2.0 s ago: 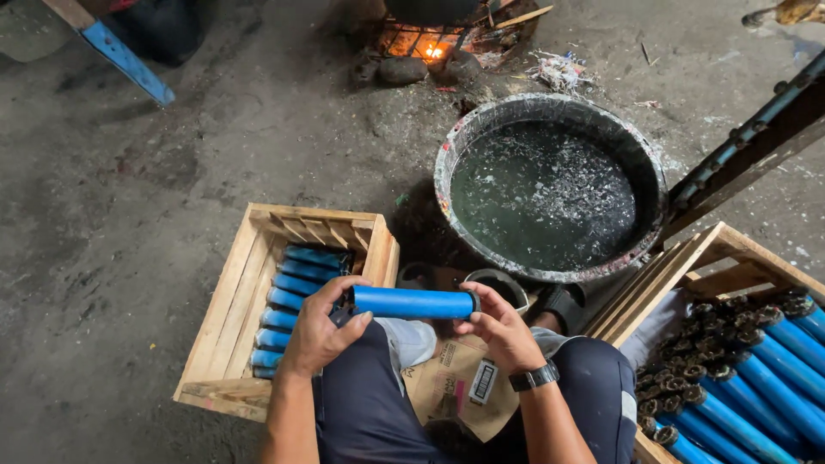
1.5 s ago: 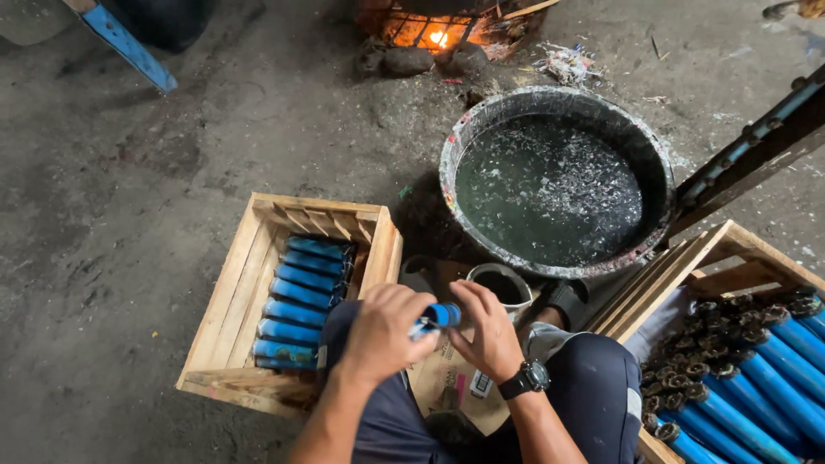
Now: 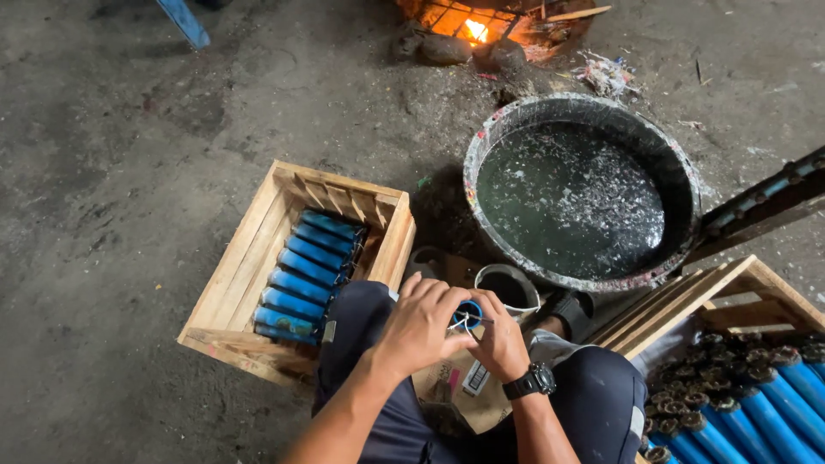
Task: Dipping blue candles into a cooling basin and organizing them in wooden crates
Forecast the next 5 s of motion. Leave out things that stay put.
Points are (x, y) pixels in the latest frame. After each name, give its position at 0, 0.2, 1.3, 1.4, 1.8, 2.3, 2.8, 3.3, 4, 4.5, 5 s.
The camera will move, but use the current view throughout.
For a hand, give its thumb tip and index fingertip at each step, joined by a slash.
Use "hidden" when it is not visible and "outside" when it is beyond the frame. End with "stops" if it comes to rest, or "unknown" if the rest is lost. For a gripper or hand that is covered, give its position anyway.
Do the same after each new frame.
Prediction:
blue tubular candle mold: (465, 316) (471, 313) (544, 262) (543, 266) (541, 267) (554, 262) (562, 259) (575, 250) (603, 214) (586, 217) (617, 200)
left hand: (475, 345)/(467, 296) (476, 335)/(478, 293) (539, 270)/(540, 251) (539, 274)/(543, 256) (537, 274)/(538, 255) (547, 269)/(544, 247) (551, 263)/(548, 243) (564, 252)/(563, 234) (593, 212)/(592, 195) (582, 216)/(581, 199) (605, 200)/(606, 182)
right hand: (459, 330)/(462, 294) (458, 329)/(468, 292) (408, 340)/(411, 341) (415, 335)/(417, 335) (425, 333)/(422, 328) (425, 322)/(424, 315) (430, 312)/(427, 306) (441, 308)/(437, 300) (427, 305)/(418, 303) (401, 298)/(401, 283) (444, 301)/(441, 289)

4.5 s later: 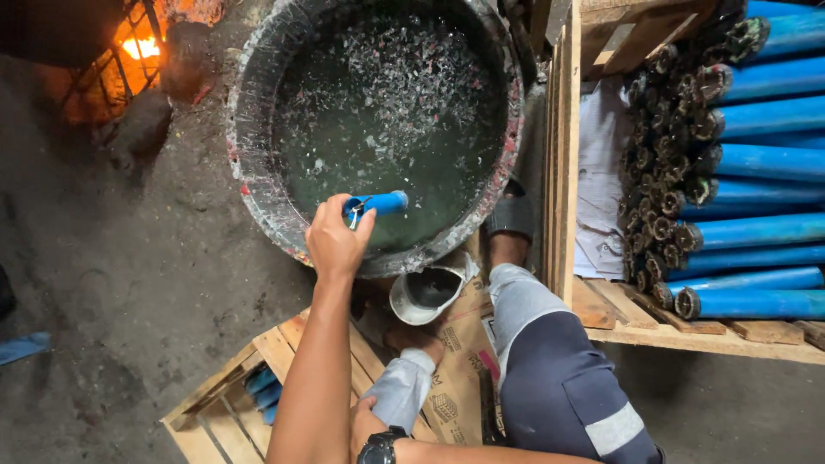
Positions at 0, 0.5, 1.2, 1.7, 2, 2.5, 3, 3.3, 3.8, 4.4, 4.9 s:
blue tubular candle mold: (375, 206) (329, 263) (411, 300) (401, 309) (382, 332) (365, 324) (380, 229) (372, 235) (346, 280) (420, 300) (409, 311)
left hand: (370, 214)/(349, 199) (316, 285)/(293, 264) (407, 318)/(396, 294) (396, 328)/(385, 302) (379, 363)/(365, 331) (353, 351)/(334, 322) (375, 242)/(358, 223) (364, 253)/(346, 232) (335, 311)/(314, 292) (414, 322)/(402, 301) (402, 335)/(389, 311)
right hand: (344, 446)/(334, 423) (354, 463)/(349, 432) (361, 448)/(360, 425) outside/(363, 441) outside/(354, 450) (358, 461)/(357, 434) (351, 444)/(350, 418) (355, 461)/(352, 436) (350, 458)/(345, 426) outside/(358, 448) (357, 462)/(357, 435)

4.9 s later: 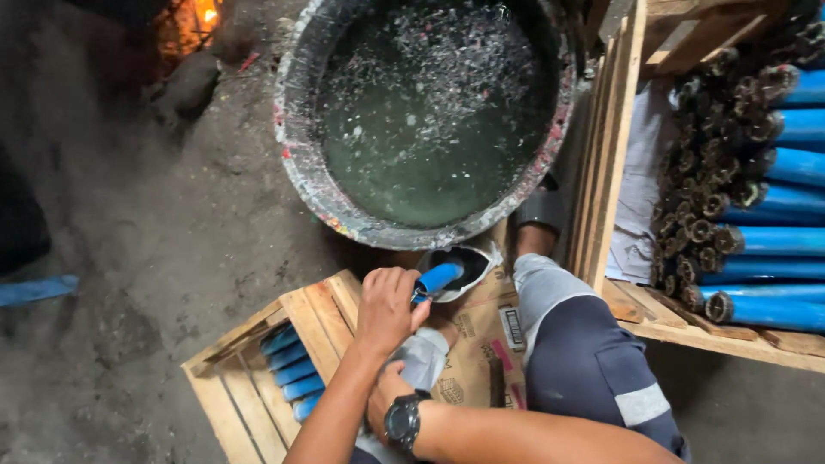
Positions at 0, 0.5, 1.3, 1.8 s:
blue tubular candle mold: (437, 280) (424, 306) (417, 198) (392, 202)
left hand: (427, 302)/(417, 277) (412, 331)/(399, 310) (407, 212)/(392, 193) (377, 219)/(359, 199)

